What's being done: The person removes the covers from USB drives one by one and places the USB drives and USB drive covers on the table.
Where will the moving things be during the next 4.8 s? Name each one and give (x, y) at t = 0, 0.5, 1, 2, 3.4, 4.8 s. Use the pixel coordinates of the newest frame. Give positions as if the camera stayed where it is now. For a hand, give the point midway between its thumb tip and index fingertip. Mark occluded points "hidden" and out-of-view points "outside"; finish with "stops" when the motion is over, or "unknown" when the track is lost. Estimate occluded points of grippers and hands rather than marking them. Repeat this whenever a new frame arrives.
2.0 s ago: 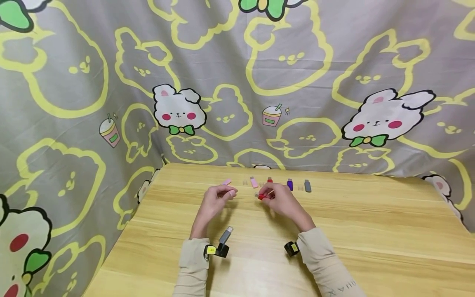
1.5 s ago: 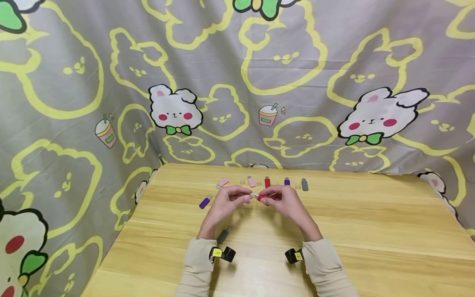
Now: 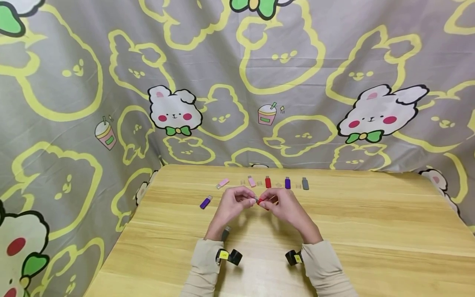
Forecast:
red USB drive: (260, 200) (271, 199) (260, 199) (255, 197) stops
gray USB drive: (225, 234) (225, 234) (225, 234) (225, 234) (225, 234) (245, 211)
clear USB cover: (255, 200) (238, 193) (237, 194) (241, 196) hidden hidden
clear USB cover: (228, 228) (228, 228) (228, 228) (228, 228) (228, 228) (247, 219)
left hand: (256, 201) (237, 193) (237, 194) (240, 197) (217, 191) (222, 195)
right hand: (260, 204) (271, 203) (260, 197) (261, 194) (237, 215) (240, 210)

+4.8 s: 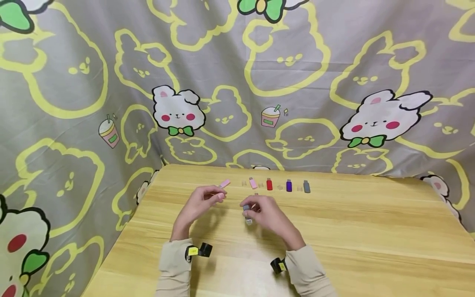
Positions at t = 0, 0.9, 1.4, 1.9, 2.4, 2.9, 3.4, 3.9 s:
gray USB drive: (247, 212) (248, 203) (249, 203) (269, 194) (274, 200) stops
clear USB cover: (249, 221) (244, 202) (244, 203) (232, 195) (227, 192) (245, 198) (266, 196) (267, 201)
left hand: (224, 196) (245, 203) (246, 203) (232, 196) (227, 194) (245, 200) (266, 197) (269, 200)
right hand: (242, 211) (248, 205) (250, 206) (268, 196) (275, 198) (276, 200) (282, 192) (286, 192)

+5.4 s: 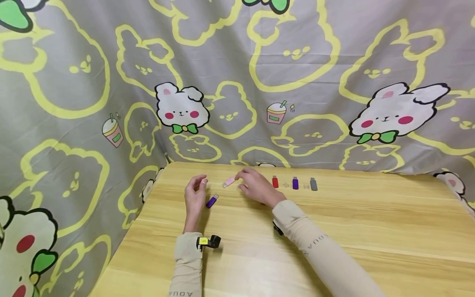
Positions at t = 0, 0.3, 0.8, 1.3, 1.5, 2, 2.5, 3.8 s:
pink USB drive: (229, 181) (229, 181) (227, 184) (230, 189) (235, 192) (253, 197) (255, 200) (299, 199)
clear USB cover: (224, 185) (225, 185) (225, 186) (225, 188) (231, 190) (248, 194) (250, 198) (251, 198)
left hand: (204, 179) (205, 179) (203, 178) (214, 181) (220, 183) (245, 193) (253, 198) (252, 198)
right hand: (237, 184) (230, 182) (228, 186) (226, 190) (233, 192) (252, 197) (253, 200) (300, 196)

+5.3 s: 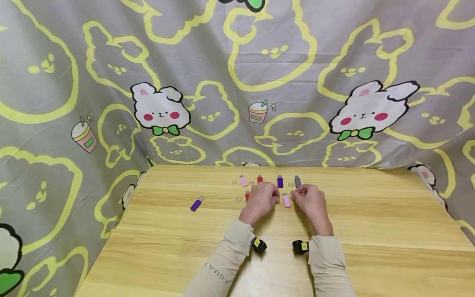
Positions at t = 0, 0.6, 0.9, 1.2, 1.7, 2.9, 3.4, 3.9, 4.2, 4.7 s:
purple USB drive: (196, 205) (196, 205) (196, 205) (196, 205) (193, 205) (228, 188) (247, 191) (250, 195) (252, 196) (254, 197)
clear USB cover: (201, 199) (201, 199) (201, 199) (201, 199) hidden (225, 196) (242, 191) (245, 195) stops
left hand: (280, 200) (208, 175) (176, 176) (169, 177) (161, 177) (207, 177) (243, 190) (247, 193) (248, 195) (250, 196)
right hand: (295, 195) (273, 193) (239, 204) (210, 202) (191, 206) (225, 190) (250, 191) (251, 198) (252, 199) (254, 200)

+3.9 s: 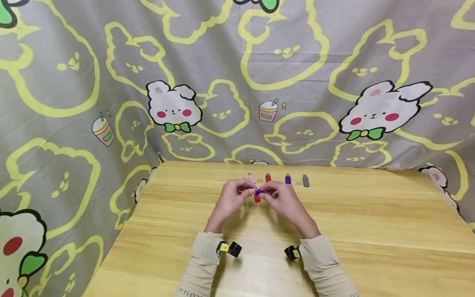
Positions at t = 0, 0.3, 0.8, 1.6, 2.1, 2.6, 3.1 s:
purple USB drive: (259, 191) (261, 193) (263, 194) (269, 198) (297, 184) (313, 197) (314, 199)
clear USB cover: (254, 191) (255, 192) (257, 193) (253, 189) (246, 187) (269, 195) (298, 195)
left hand: (256, 190) (257, 192) (259, 193) (252, 190) (247, 187) (270, 195) (297, 196)
right hand: (260, 195) (261, 196) (263, 197) (270, 201) (298, 187) (316, 197) (319, 199)

